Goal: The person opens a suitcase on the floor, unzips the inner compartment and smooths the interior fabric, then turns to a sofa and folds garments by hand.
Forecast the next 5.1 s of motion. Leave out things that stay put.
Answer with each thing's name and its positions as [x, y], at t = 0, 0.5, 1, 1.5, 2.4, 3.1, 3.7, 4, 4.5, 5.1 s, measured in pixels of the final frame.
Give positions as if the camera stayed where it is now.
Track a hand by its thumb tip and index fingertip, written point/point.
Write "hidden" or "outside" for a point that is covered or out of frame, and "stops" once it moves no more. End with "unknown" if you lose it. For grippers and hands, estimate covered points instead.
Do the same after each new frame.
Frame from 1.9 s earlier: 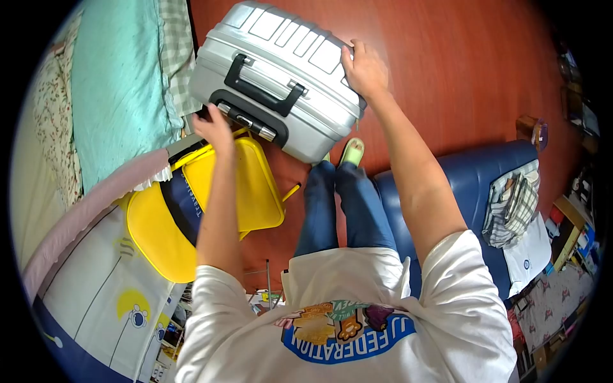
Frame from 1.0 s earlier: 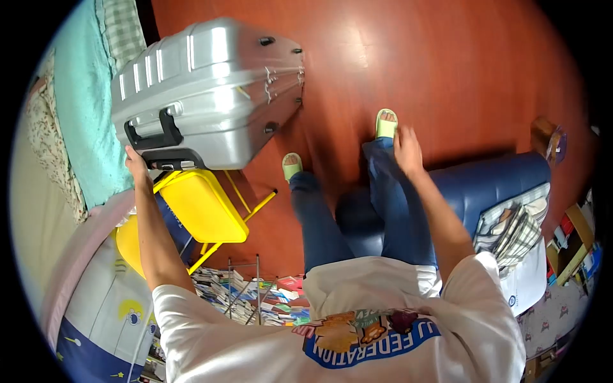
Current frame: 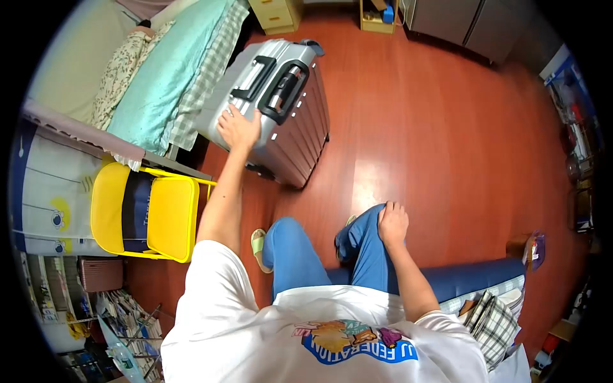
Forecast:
silver hard-shell suitcase: [273, 110] [276, 124] [281, 139] [272, 136] [274, 123] [282, 116] [327, 111] [351, 112] [368, 128] [385, 122]
left hand: [256, 111]/[228, 105] [296, 112]/[266, 100] [294, 130]/[274, 109] [292, 139]/[273, 114] [271, 210]/[261, 202] [246, 109]/[234, 107] [327, 97]/[304, 88] [377, 110]/[357, 92] [365, 185]/[369, 175] [369, 155]/[370, 128]
right hand: [384, 209]/[389, 207] [400, 216]/[405, 215] [402, 223]/[408, 217] [390, 222]/[398, 213] [282, 76]/[301, 74] [296, 69]/[303, 74] [381, 66]/[381, 67] [421, 85]/[424, 88] [438, 116]/[440, 119] [445, 126]/[444, 130]

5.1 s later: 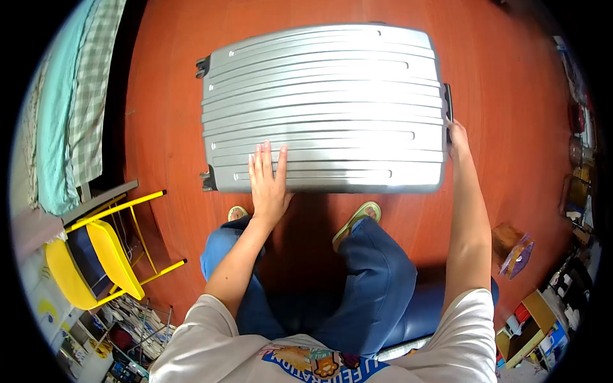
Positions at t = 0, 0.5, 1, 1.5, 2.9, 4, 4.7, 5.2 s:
silver hard-shell suitcase: [324, 110] [348, 96] [345, 96] [353, 115] [325, 107] [329, 102] [329, 102] [331, 111]
left hand: [290, 188]/[285, 147] [316, 156]/[316, 113] [318, 155]/[318, 114] [318, 162]/[317, 122] [287, 175]/[273, 164] [287, 182]/[277, 165] [288, 173]/[281, 166] [325, 162]/[328, 143]
right hand: [444, 111]/[439, 115] [440, 89]/[434, 95] [429, 93]/[420, 97] [431, 150]/[430, 149] [372, 167]/[393, 152] [378, 164]/[394, 152] [370, 158]/[366, 153] [351, 161]/[351, 156]

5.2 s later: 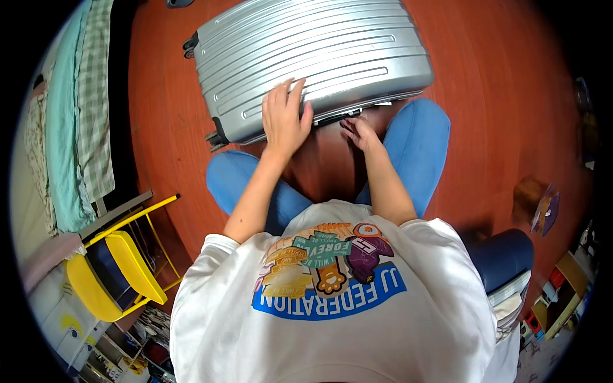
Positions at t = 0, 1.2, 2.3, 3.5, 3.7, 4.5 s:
silver hard-shell suitcase: [311, 65] [326, 62] [334, 62] [332, 62] [328, 64] [307, 64]
left hand: [307, 102]/[304, 80] [330, 107]/[331, 68] [330, 105]/[335, 66] [325, 104]/[331, 68] [324, 100]/[330, 70] [268, 127]/[257, 120]
right hand: [349, 118]/[349, 114] [346, 117]/[340, 112] [376, 110]/[377, 106] [376, 112]/[385, 106] [378, 112]/[385, 103] [381, 105]/[383, 103]

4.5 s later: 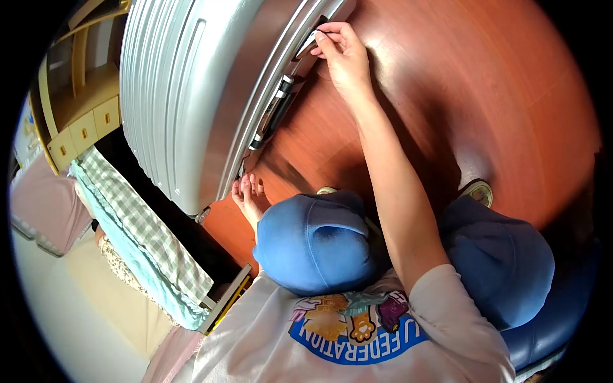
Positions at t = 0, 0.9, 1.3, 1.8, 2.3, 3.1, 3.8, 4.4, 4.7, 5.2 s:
silver hard-shell suitcase: [218, 86] [208, 122] [208, 117] [209, 114] [203, 117] [199, 114] [200, 103] [207, 97] [202, 93] [204, 97]
left hand: [243, 183]/[235, 181] [250, 181]/[235, 176] [249, 179]/[235, 177] [252, 181]/[239, 178] [210, 154]/[177, 150] [226, 144]/[175, 143] [224, 141]/[176, 144] [226, 101]/[193, 56] stops
right hand: [314, 33]/[318, 28] [307, 56]/[308, 39] [304, 61]/[301, 44] [307, 90]/[306, 83] [254, 129]/[265, 128] [251, 133]/[268, 124] [254, 123]/[270, 121] [273, 105]/[278, 97] [274, 102]/[274, 96] [277, 106]/[280, 105]

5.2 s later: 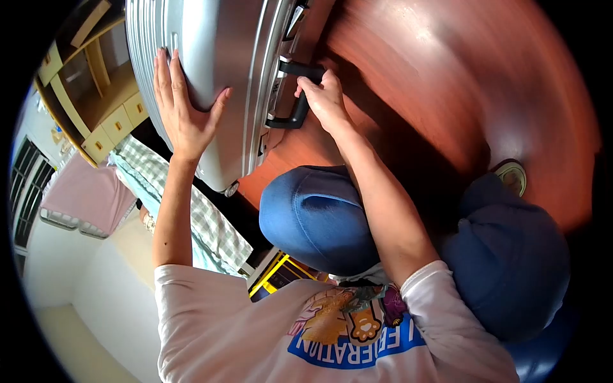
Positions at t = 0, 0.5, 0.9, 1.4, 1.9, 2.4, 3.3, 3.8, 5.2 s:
silver hard-shell suitcase: [218, 79] [221, 53] [219, 39] [219, 43] [223, 68] [242, 69] [217, 90] [227, 93] [216, 79]
left hand: [230, 87]/[179, 50] [217, 61]/[170, 16] outside outside outside [249, 180]/[244, 180] [197, 201]/[203, 176] [211, 192]/[219, 165] [203, 149]/[177, 140]
right hand: [298, 78]/[302, 76] [300, 75]/[314, 62] [326, 19]/[333, 2] outside outside unknown

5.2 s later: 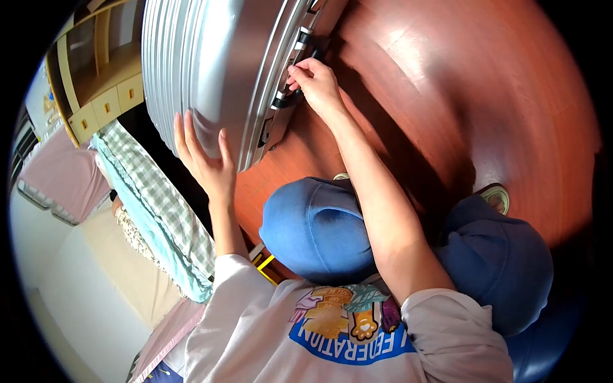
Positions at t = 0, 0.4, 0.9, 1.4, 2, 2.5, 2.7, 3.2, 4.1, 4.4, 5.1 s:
silver hard-shell suitcase: [232, 69] [227, 77] [225, 81] [229, 58] [229, 66] [227, 73] [229, 76] [232, 77] stops
left hand: [216, 136]/[191, 120] [224, 118]/[186, 102] [221, 117]/[183, 103] [259, 157]/[255, 148] [266, 153]/[261, 142] [270, 154]/[261, 143] [269, 155]/[260, 144] [271, 152]/[261, 144] [285, 151]/[261, 143] [293, 152]/[260, 145] [294, 153]/[263, 144]
right hand: [288, 65]/[289, 71] [292, 63]/[289, 71] [293, 92]/[289, 101] outside [342, 3]/outside [340, 3]/outside [335, 2]/outside outside [328, 3]/outside [327, 8]/outside [321, 15]/outside

